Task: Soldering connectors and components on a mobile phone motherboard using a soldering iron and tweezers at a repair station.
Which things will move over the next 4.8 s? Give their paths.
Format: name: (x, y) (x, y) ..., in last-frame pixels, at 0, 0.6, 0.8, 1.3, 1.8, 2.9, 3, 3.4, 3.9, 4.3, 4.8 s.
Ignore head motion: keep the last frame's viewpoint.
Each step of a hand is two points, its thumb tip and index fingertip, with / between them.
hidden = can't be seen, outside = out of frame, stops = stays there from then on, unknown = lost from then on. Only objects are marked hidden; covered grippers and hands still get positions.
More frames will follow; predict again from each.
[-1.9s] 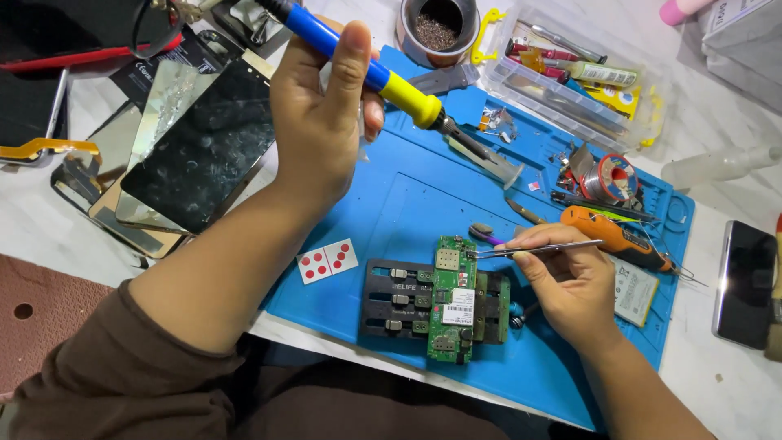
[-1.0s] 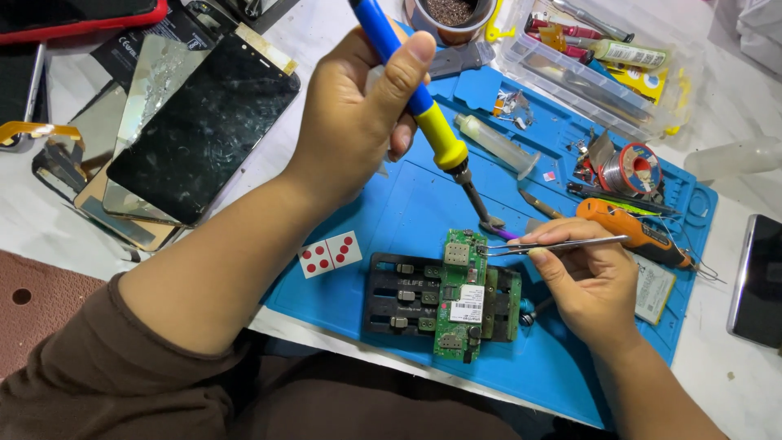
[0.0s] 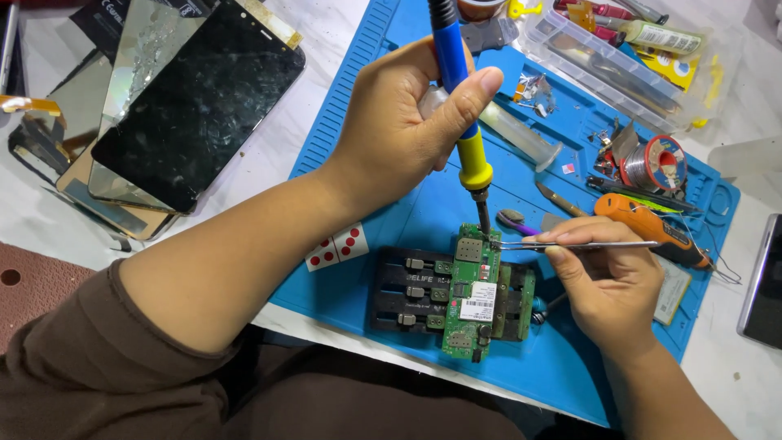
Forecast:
left hand: (494, 84)/(471, 95) (480, 75)/(478, 77) (479, 73)/(472, 83) (483, 80)/(477, 86) (485, 78)/(470, 94) stops

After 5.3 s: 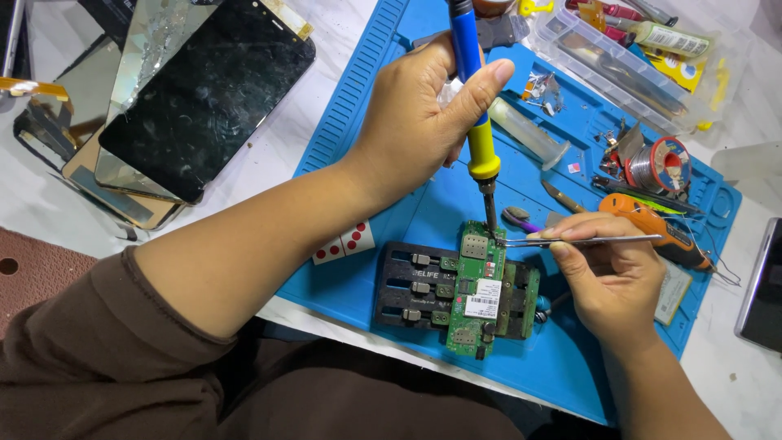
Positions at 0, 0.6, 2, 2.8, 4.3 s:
blue and yellow soldering iron: (478, 121) (452, 59) outside outside (481, 127)
left hand: (502, 76)/(485, 87) (456, 6)/(452, 12) (480, 5)/outside (489, 14)/outside (506, 74)/(487, 91)

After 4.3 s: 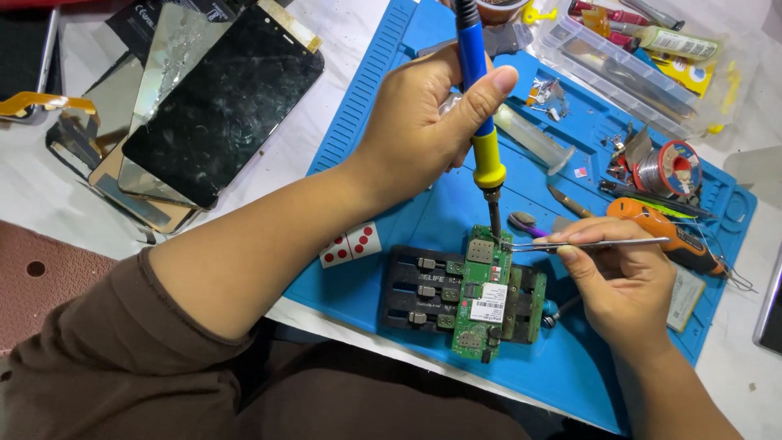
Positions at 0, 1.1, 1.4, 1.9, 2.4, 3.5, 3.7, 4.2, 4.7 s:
left hand: (507, 82)/(490, 99) (508, 90)/(490, 116) (501, 80)/(495, 88) (506, 88)/(485, 115) (504, 89)/(487, 106) (504, 88)/(480, 113) (506, 86)/(483, 112) (508, 89)/(489, 106) (508, 91)/(486, 117)

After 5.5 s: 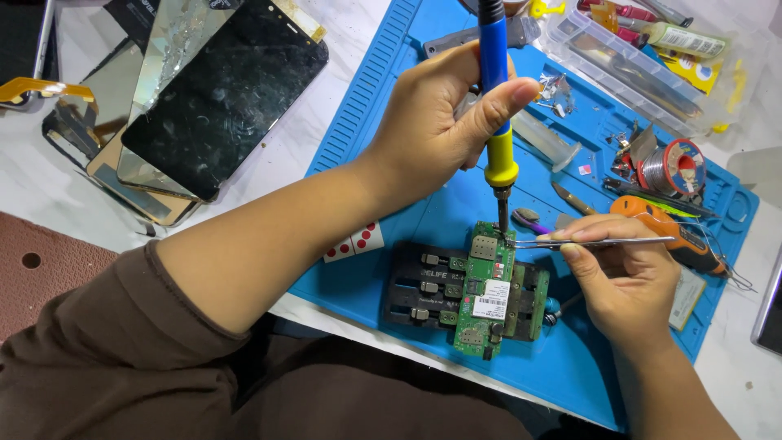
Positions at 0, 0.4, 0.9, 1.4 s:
left hand: (526, 95)/(502, 104) (524, 103)/(511, 105) (522, 112)/(513, 112) (510, 92)/(489, 109)

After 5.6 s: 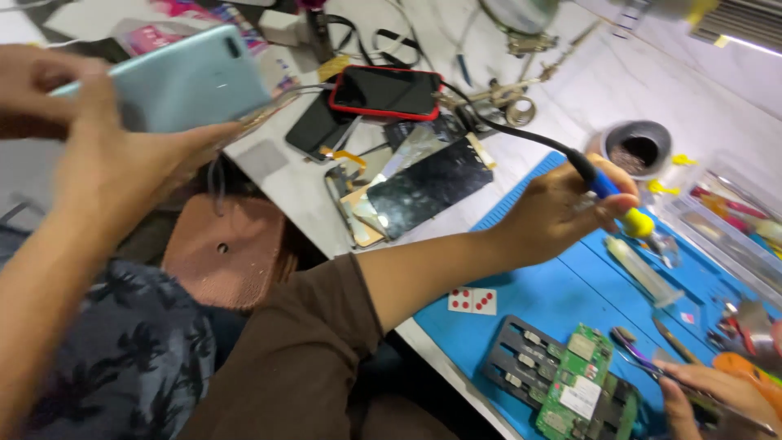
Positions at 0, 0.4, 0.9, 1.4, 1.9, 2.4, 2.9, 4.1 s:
blue and yellow soldering iron: (616, 203) (622, 220) (600, 152) (606, 171) (594, 175) stops
metal tweezers: (678, 385) (696, 400) (696, 403) (688, 409) (662, 381) (669, 388) (680, 397) (684, 400)
left hand: (630, 207)/(635, 203) (635, 215)/(631, 212) (597, 156)/(605, 147) (610, 180)/(621, 168) (595, 188)/(607, 172) (596, 191)/(602, 160) (592, 202)/(600, 163) (591, 190)/(595, 170)
right hand: (668, 372)/(669, 366) (663, 385)/(679, 375) (657, 390)/(678, 380) (653, 399)/(673, 385) (672, 398)/(652, 365) (672, 408)/(654, 371) (674, 405)/(657, 374) (651, 383)/(662, 368)

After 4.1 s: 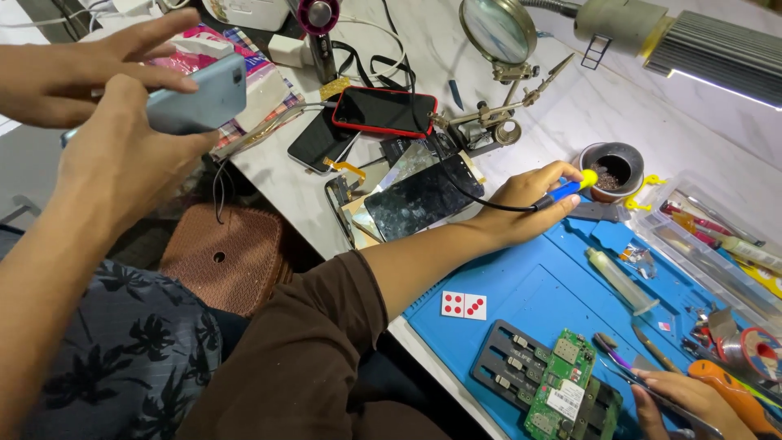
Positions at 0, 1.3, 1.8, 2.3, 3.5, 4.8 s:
blue and yellow soldering iron: (578, 186) (580, 181) (574, 178) (579, 187) (495, 123) (465, 107)
left hand: (574, 202)/(577, 185) (575, 202)/(581, 182) (579, 188)/(585, 176) (583, 196)/(591, 183) (474, 114)/(475, 112) (455, 90)/(453, 91)
right hand: (634, 387)/(644, 372) (637, 397)/(642, 374) (631, 397)/(641, 377) (627, 405)/(642, 383) (635, 406)/(648, 392) (636, 406)/(647, 396)

